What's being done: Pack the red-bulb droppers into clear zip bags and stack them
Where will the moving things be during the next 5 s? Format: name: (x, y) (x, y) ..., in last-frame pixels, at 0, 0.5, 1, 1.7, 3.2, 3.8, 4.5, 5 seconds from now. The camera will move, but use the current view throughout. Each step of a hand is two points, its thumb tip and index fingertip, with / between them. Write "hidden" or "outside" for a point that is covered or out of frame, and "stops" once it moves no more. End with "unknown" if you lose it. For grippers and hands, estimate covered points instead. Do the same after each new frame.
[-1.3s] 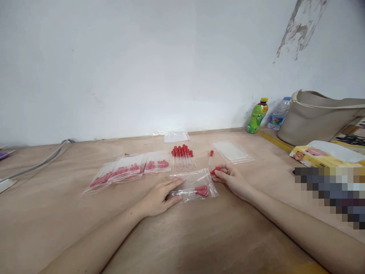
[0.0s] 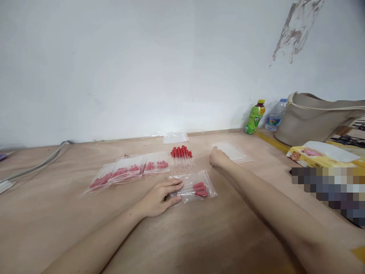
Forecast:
red-bulb dropper: (215, 161) (219, 164) (205, 177) (192, 182) (190, 182) (190, 182) hidden hidden
red-bulb dropper: hidden hidden hidden hidden (212, 154) (217, 165) (208, 172) (203, 176)
right hand: (210, 159)/(212, 152) (221, 159)/(225, 156) (211, 178)/(210, 174) (206, 176)/(203, 179) (211, 152)/(214, 154) (214, 165)/(222, 162) (214, 171)/(212, 167) (206, 176)/(208, 175)

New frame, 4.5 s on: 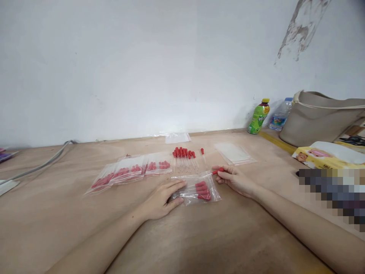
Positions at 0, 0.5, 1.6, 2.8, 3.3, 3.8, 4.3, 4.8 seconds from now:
clear zip bag: (195, 188) (195, 188) (195, 188) (165, 167) (142, 164) stops
clear zip bag: hidden hidden hidden hidden (230, 152) (216, 157) (190, 193) (192, 194)
red-bulb dropper: (211, 173) (206, 177) (192, 182) hidden hidden hidden hidden hidden
left hand: (182, 200)/(188, 183) (182, 199)/(189, 183) (182, 200)/(189, 184) (168, 169)/(162, 158) (146, 162)/(144, 157) (169, 187)/(171, 174) (181, 208)/(187, 202) (185, 207)/(196, 197)
right hand: (218, 172)/(216, 168) (209, 177)/(211, 176) (210, 171)/(209, 174) (217, 167)/(217, 169) (230, 160)/(231, 162) (212, 183)/(206, 184) (207, 213)/(204, 216) (203, 157)/(204, 157)

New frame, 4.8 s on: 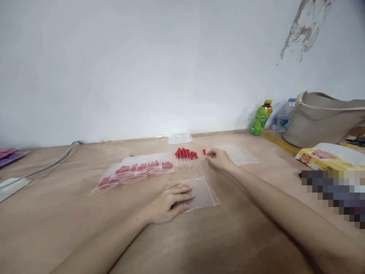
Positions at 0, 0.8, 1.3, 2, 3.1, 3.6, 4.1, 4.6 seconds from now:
clear zip bag: (194, 194) (195, 192) (195, 191) (194, 191) (196, 183) (197, 185) stops
red-bulb dropper: (205, 156) (221, 172) (214, 178) (204, 191) (200, 193) stops
left hand: (187, 207)/(198, 196) (186, 206)/(194, 196) (188, 207)/(195, 190) (188, 206)/(195, 191) (190, 200)/(195, 189) (184, 197)/(193, 191) stops
right hand: (205, 158)/(206, 158) (220, 168)/(224, 160) (216, 174)/(225, 170) (217, 189)/(214, 184) (209, 183)/(214, 184) (210, 177)/(213, 170) (199, 160)/(198, 155) (223, 167)/(233, 158)

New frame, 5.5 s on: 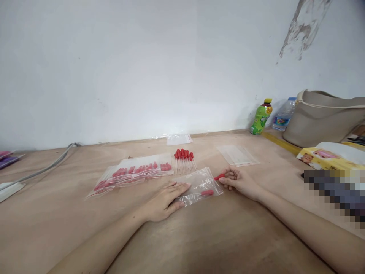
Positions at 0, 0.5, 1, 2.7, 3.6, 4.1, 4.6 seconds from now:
red-bulb dropper: (213, 180) (211, 183) (202, 190) (199, 189) stops
red-bulb dropper: hidden hidden hidden (202, 154) (219, 171) (209, 182) (200, 185)
right hand: (221, 180)/(222, 176) (217, 184)/(219, 181) (214, 185)/(212, 186) (201, 155)/(201, 147) (221, 165)/(223, 162) (214, 184)/(213, 183) (210, 168)/(210, 168)

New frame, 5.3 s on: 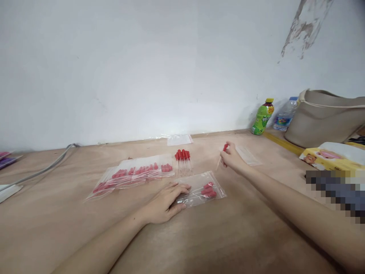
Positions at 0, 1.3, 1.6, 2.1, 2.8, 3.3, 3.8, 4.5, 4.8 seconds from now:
red-bulb dropper: (222, 155) (204, 184) (201, 185) (199, 188) (199, 188) (199, 188) (199, 188) hidden hidden
red-bulb dropper: hidden hidden hidden hidden (199, 155) (226, 157) (228, 168) (216, 176) (213, 180)
left hand: (184, 205)/(192, 194) (184, 204)/(192, 185) (184, 205)/(192, 185) (184, 202)/(195, 192) (183, 203)/(195, 193) (182, 202)/(194, 193) (183, 203)/(196, 191) (184, 204)/(195, 187) (184, 204)/(195, 188)
right hand: (219, 155)/(223, 145) (212, 180)/(211, 178) (211, 179)/(211, 179) (210, 167)/(210, 166) (195, 164)/(194, 158) (219, 158)/(228, 147) (229, 164)/(234, 163) (224, 176)/(223, 173) (219, 179)/(222, 177)

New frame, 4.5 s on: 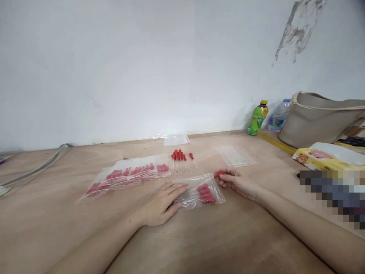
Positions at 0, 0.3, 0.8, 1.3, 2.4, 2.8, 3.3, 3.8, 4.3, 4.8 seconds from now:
clear zip bag: (198, 191) (198, 191) (197, 190) (198, 190) (205, 161) (207, 160) (207, 160) (207, 158) stops
clear zip bag: hidden hidden hidden hidden (233, 155) (229, 153) (184, 174) (184, 192) (188, 193) (188, 193)
red-bulb dropper: (212, 177) (209, 180) (200, 184) (195, 185) hidden hidden hidden hidden hidden hidden
red-bulb dropper: (193, 161) (193, 161) (193, 161) (193, 161) (193, 161) (193, 161) (193, 161) (193, 161) (203, 165) (215, 170)
left hand: (180, 205)/(191, 188) (180, 205)/(191, 188) (180, 204)/(191, 189) (180, 204)/(192, 189) (180, 205)/(189, 192) (181, 205)/(190, 192) (169, 188)/(173, 169) (181, 207)/(191, 197) (182, 210)/(190, 199) (183, 210)/(191, 194)
right hand: (220, 176)/(219, 173) (215, 179)/(218, 177) (208, 180)/(211, 181) (210, 175)/(209, 177) (215, 163)/(219, 173) (229, 157)/(235, 158) (196, 182)/(194, 185) (202, 166)/(199, 166) (191, 157)/(191, 153) (216, 162)/(220, 155)

